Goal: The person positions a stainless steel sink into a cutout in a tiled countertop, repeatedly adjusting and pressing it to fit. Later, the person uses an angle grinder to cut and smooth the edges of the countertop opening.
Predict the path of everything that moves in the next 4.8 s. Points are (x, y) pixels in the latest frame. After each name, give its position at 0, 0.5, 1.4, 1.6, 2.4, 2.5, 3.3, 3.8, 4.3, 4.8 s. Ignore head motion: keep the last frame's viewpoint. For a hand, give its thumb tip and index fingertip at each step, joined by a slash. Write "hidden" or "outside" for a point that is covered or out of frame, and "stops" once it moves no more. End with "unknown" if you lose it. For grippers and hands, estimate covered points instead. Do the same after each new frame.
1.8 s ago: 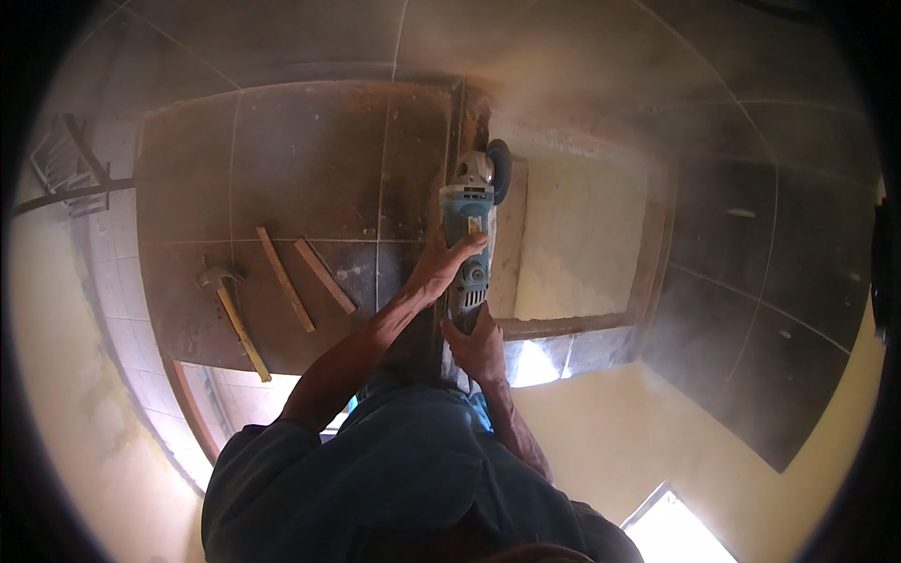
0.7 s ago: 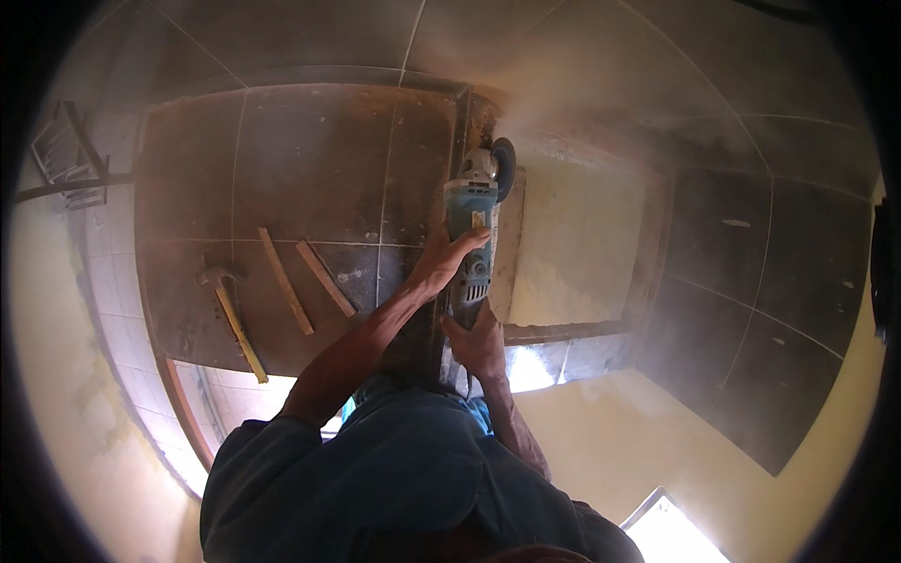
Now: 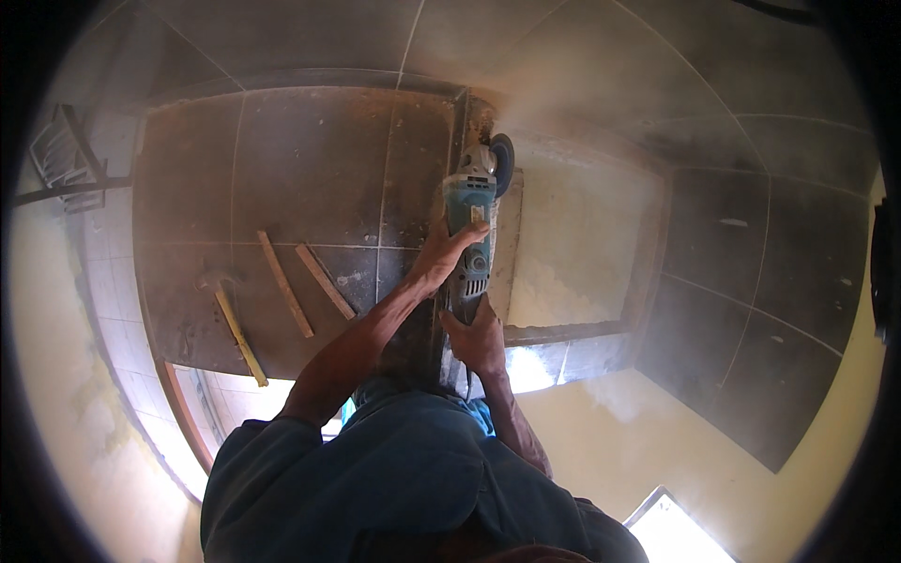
teal angle grinder: (472, 222) (473, 223) (474, 219) (475, 218) (475, 215) (476, 214) (477, 211) (477, 206) (476, 204) (502, 267)
left hand: (484, 225)/(479, 215) (486, 226)/(481, 214) (489, 222)/(483, 209) (489, 220)/(483, 206) (489, 217)/(486, 210) (490, 217)/(487, 209) (491, 213)/(484, 201) (491, 209)/(485, 198) (491, 206)/(486, 198) (516, 282)/(512, 267)
right hand: (444, 311)/(469, 298) (445, 311)/(472, 299) (447, 308)/(471, 299) (446, 308)/(471, 293) (448, 307)/(473, 290) (448, 307)/(473, 291) (451, 303)/(473, 291) (453, 300)/(470, 291) (448, 299)/(469, 286) (459, 349)/(488, 340)

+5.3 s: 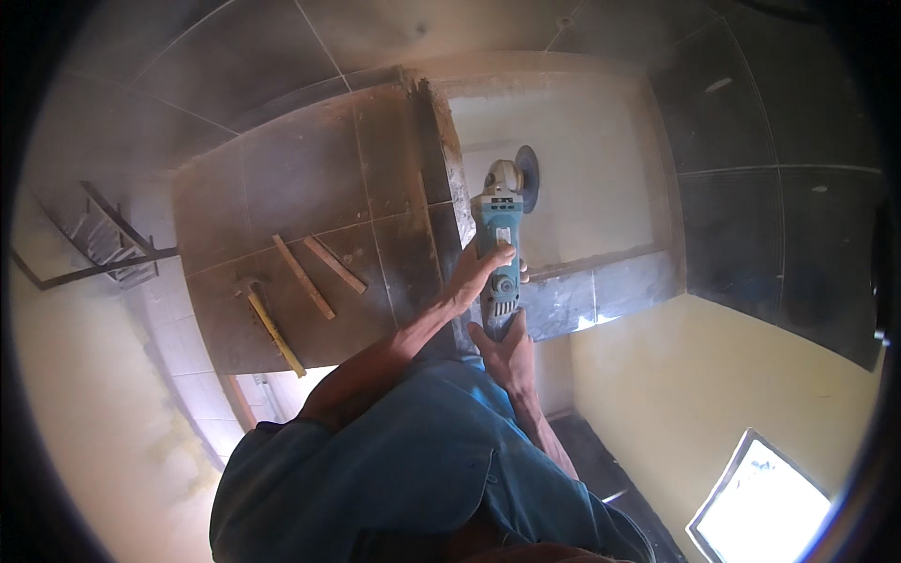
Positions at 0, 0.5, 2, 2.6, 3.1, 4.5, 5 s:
teal angle grinder: (500, 243) (389, 167) (418, 155) (421, 166) (424, 175) (428, 204) (432, 218)
left hand: (508, 247)/(514, 247) (386, 146)/(408, 161) (416, 135)/(427, 151) (419, 148)/(429, 162) (420, 159)/(432, 171) (424, 186)/(433, 194) (432, 205)/(442, 213)
right hand: (472, 326)/(503, 319) (386, 259)/(422, 245) (410, 238)/(433, 227) (415, 252)/(436, 242) (416, 262)/(439, 250) (420, 288)/(444, 279) (426, 302)/(448, 291)

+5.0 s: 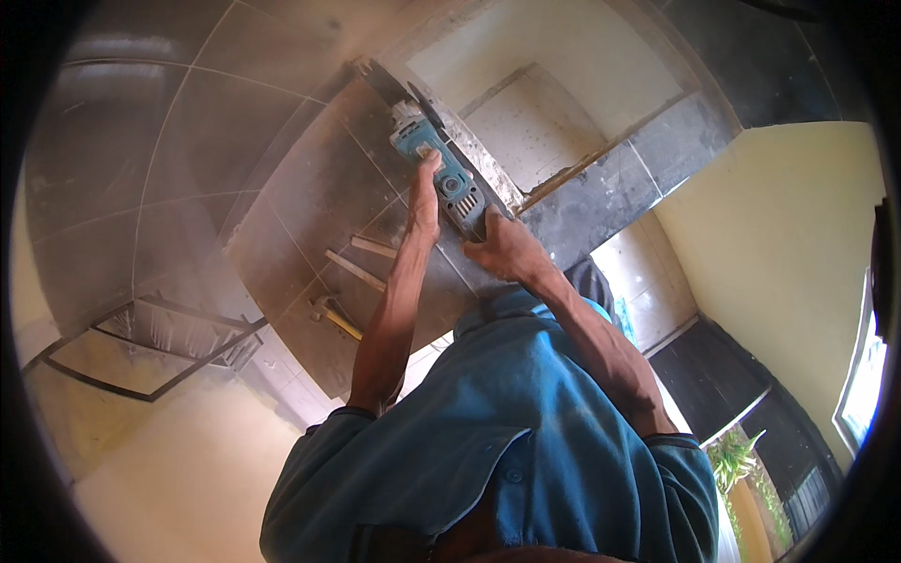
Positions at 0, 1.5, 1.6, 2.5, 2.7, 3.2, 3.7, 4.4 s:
teal angle grinder: (439, 166) (466, 196) (466, 199) (428, 346) (457, 403) (512, 446) (488, 420) (505, 347)
left hand: (432, 155)/(451, 159) (458, 184)/(469, 180) (456, 188)/(467, 186) (401, 360)/(415, 322) (433, 414)/(445, 383) (502, 445)/(498, 437) (546, 368)/(551, 356) (561, 320)/(567, 338)
right hand: (470, 246)/(491, 227) (492, 280)/(514, 258) (492, 281)/(514, 261) (514, 393)/(532, 378) (537, 425)/(551, 409) (569, 445)/(578, 429) (528, 412)/(533, 403) (517, 325)/(513, 317)

